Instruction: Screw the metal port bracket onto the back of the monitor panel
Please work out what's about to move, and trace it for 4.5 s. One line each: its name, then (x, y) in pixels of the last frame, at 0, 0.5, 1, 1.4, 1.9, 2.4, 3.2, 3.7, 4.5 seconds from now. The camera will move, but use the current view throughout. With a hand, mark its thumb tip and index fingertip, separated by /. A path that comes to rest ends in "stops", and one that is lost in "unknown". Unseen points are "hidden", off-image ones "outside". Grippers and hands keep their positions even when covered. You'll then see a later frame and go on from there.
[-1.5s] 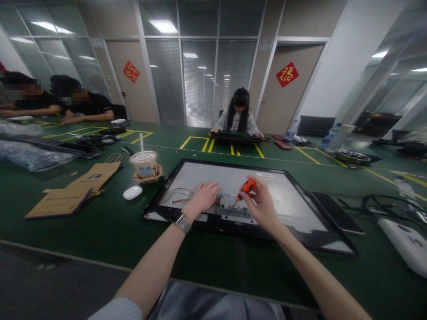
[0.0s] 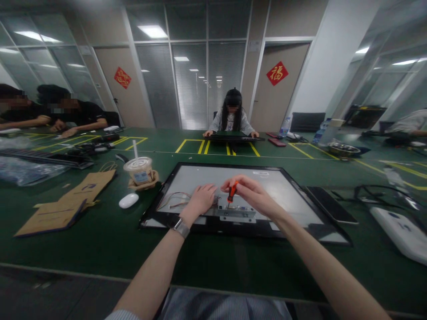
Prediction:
orange-handled screwdriver: (231, 196) (237, 196) (237, 195) (234, 195) (233, 193) (234, 196) (234, 192) (235, 192) (273, 186)
right hand: (237, 186)/(231, 189) (241, 185)/(236, 187) (236, 191)/(233, 185) (233, 193)/(230, 186) (232, 193)/(229, 182) (233, 196)/(230, 187) (234, 194)/(232, 180) (236, 193)/(236, 178) (273, 187)/(263, 181)

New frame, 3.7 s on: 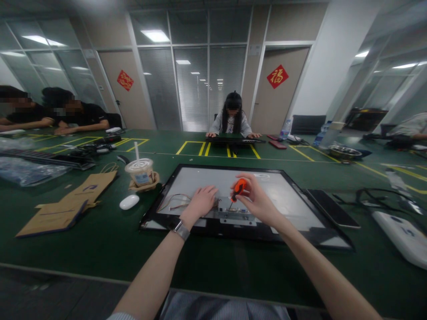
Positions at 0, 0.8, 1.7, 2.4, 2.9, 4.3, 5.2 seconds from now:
orange-handled screwdriver: (236, 195) (274, 189) hidden (291, 205) stops
metal port bracket: (237, 212) (237, 212) (238, 208) (236, 200) (236, 200) (238, 210) (237, 211)
left hand: (214, 196)/(218, 191) (212, 196)/(217, 191) (220, 212)/(224, 193) (221, 205)/(222, 187) (221, 204)/(224, 190) (221, 216)/(225, 198) (221, 216)/(227, 200)
right hand: (236, 196)/(236, 180) (274, 190)/(264, 184) (253, 217)/(244, 198) (248, 206)/(243, 189) (248, 206)/(243, 188) (249, 214)/(246, 218) (256, 216)/(251, 218)

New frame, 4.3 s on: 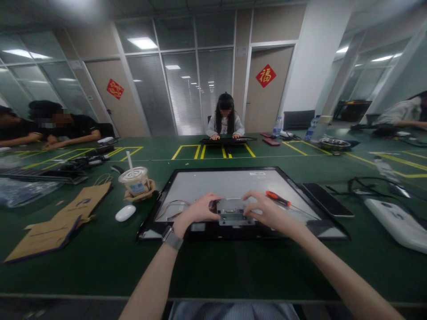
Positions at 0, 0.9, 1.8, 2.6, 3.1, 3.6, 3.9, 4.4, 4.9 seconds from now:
orange-handled screwdriver: (288, 204) (288, 204) (288, 204) (288, 204) (288, 204) (288, 204) (279, 200) (249, 184) (209, 179)
left hand: (220, 219)/(223, 200) (220, 219)/(224, 202) (220, 220)/(224, 201) (221, 219)/(224, 199) (220, 219)/(224, 200) (221, 219)/(223, 200) (222, 219)/(223, 198) (225, 184)/(221, 170) (210, 167)/(203, 161)
right hand: (247, 214)/(244, 219) (254, 215)/(249, 218) (249, 217)/(243, 220) (249, 217)/(246, 221) (250, 217)/(246, 222) (252, 209)/(249, 213) (275, 197)/(278, 190) (247, 185)/(243, 188) (253, 181)/(249, 178)

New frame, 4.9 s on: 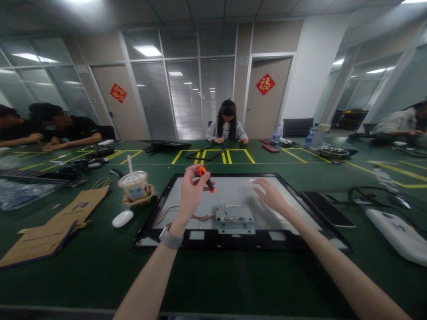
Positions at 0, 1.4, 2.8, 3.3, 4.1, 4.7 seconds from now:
orange-handled screwdriver: (211, 186) (216, 200) (223, 200) (223, 199) (225, 203) (224, 203)
left hand: (212, 173)/(204, 166) (220, 189)/(213, 185) (225, 190)/(226, 185) (222, 189)/(224, 183) (227, 192)/(230, 190) (224, 190)/(227, 188)
right hand: (254, 188)/(250, 184) (258, 196)/(254, 191) stops

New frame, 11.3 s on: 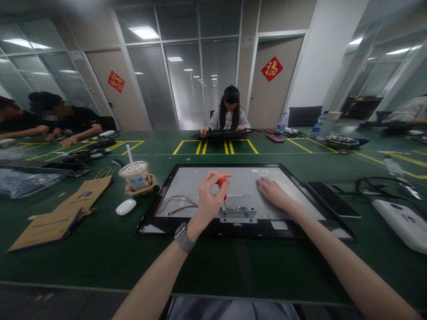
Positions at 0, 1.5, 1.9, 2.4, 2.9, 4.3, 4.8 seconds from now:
orange-handled screwdriver: (224, 194) (226, 194) (225, 194) (223, 192) (228, 190) (241, 197) (246, 202)
left hand: (228, 180)/(231, 179) (230, 181)/(233, 179) (227, 180)/(232, 179) (222, 176)/(229, 174) (234, 184)/(238, 179) (239, 191)/(239, 182) (246, 194)/(252, 190)

